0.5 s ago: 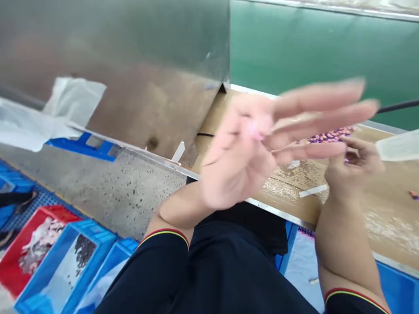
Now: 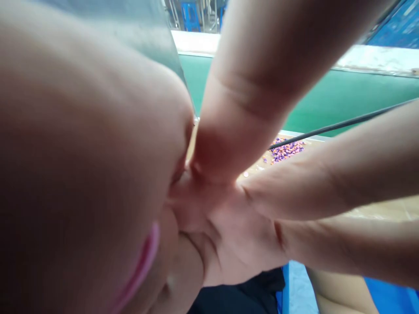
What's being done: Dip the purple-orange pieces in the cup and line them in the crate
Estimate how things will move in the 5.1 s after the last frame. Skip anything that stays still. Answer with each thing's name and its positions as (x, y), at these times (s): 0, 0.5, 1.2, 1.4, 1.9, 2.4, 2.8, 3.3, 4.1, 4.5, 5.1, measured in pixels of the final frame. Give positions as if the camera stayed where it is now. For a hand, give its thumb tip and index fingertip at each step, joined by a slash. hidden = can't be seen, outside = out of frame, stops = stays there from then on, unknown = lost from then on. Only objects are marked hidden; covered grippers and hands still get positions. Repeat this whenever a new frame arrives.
purple-orange piece: hidden hidden (273, 166) (272, 169) (264, 180) (289, 174) (260, 176) (255, 172) (256, 172) stops
small pink disc: hidden (226, 180) (255, 170) (250, 167) (253, 168) (249, 165) (253, 167) (251, 168) (255, 171) stops

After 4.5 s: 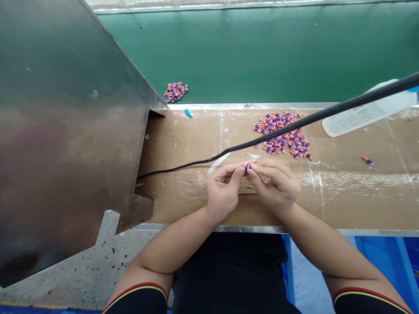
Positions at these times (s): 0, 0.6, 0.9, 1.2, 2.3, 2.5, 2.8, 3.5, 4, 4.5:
purple-orange piece: (249, 167) (250, 169) (250, 169) (251, 169) (306, 181) (306, 181) (306, 181) (306, 181) (306, 181) (319, 185)
small pink disc: (247, 165) (248, 167) (248, 167) (249, 168) (305, 184) (305, 184) (305, 184) (305, 184) (305, 184) (318, 188)
bunch of purple-orange pieces: (175, 92) (175, 92) (175, 92) (175, 92) (175, 92) (175, 92) (193, 88) (230, 128) hidden hidden
left hand: (247, 168)/(247, 165) (248, 174)/(251, 167) (248, 174)/(251, 167) (247, 174)/(251, 167) (236, 162)/(244, 163) (240, 170)/(246, 167) (237, 169)/(243, 167) (242, 172)/(248, 170) (243, 168)/(249, 165) (239, 163)/(243, 161)
right hand: (250, 169)/(248, 170) (252, 172)/(250, 174) (252, 172)/(250, 174) (251, 173)/(250, 173) (302, 131)/(301, 122) (235, 106)/(240, 90) (200, 99)/(205, 84) (246, 121)/(247, 122) (314, 136)/(307, 135) (259, 104)/(263, 105)

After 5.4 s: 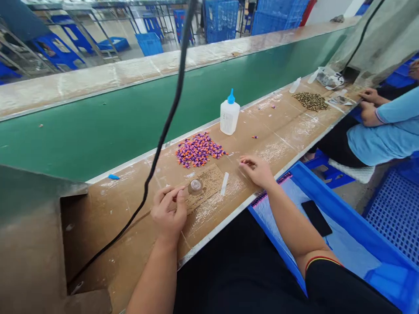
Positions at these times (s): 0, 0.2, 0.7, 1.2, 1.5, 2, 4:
purple-orange piece: (249, 164) (299, 162) (262, 213) (257, 212) (256, 212) (256, 212) hidden
small pink disc: (249, 166) (299, 163) (262, 214) (257, 213) (256, 213) (256, 213) hidden
right hand: (242, 163)/(242, 163) (296, 157)/(295, 159) (261, 216)/(258, 217) (258, 214)/(253, 214) (258, 213)/(253, 214) (259, 214)/(253, 214) (189, 168)/(188, 170)

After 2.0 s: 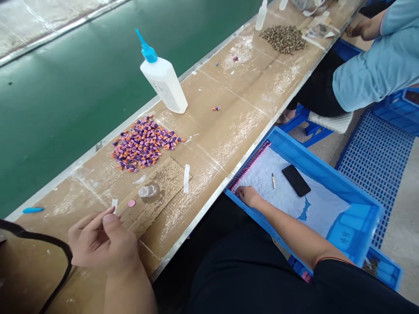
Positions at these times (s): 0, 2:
left hand: (112, 214)/(119, 216) (117, 309)/(112, 302)
right hand: (240, 193)/(235, 193) (138, 172)/(140, 173)

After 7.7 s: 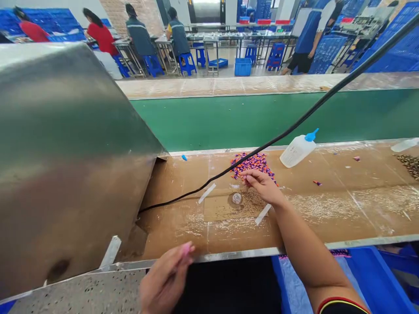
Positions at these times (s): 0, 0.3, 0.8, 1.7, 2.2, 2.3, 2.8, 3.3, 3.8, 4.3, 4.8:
small pink disc: (187, 249) (232, 199) (226, 193) (223, 192) (222, 190) (222, 190) (224, 191) (225, 190) (228, 188) (260, 198) (286, 206)
purple-orange piece: (244, 175) (243, 182) (238, 195) (232, 191) (226, 192) (226, 192) (226, 192) (226, 191) (229, 189) (261, 197) (287, 205)
left hand: (186, 249)/(189, 239) (233, 202)/(237, 199) (229, 192)/(230, 189) (223, 189)/(225, 191) (222, 191)/(223, 191) (223, 191)/(223, 191) (224, 192)/(225, 191) (227, 195)/(226, 191) (228, 196)/(229, 187) (226, 195)/(227, 187) (229, 196)/(227, 190)
right hand: (244, 175)/(238, 175) (243, 184)/(242, 187) (241, 194)/(237, 198) (234, 191)/(231, 192) (228, 195)/(224, 193) (228, 194)/(224, 193) (228, 195)/(224, 193) (229, 195)/(224, 194) (230, 190)/(227, 191) (283, 205)/(280, 210) (286, 207)/(288, 206)

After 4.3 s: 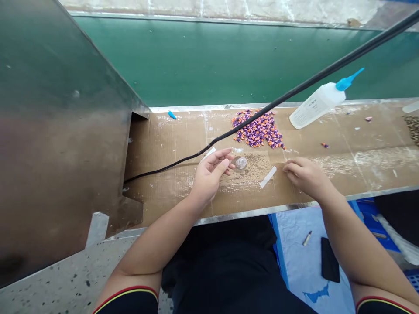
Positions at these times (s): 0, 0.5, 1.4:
small pink disc: (268, 163) (291, 170) (275, 214)
purple-orange piece: (269, 162) (292, 169) (275, 213)
left hand: (232, 161)/(232, 151) (236, 162)/(231, 155) (238, 167)/(242, 163)
right hand: (287, 170)/(283, 174) (291, 171)/(292, 170) (276, 216)/(272, 214)

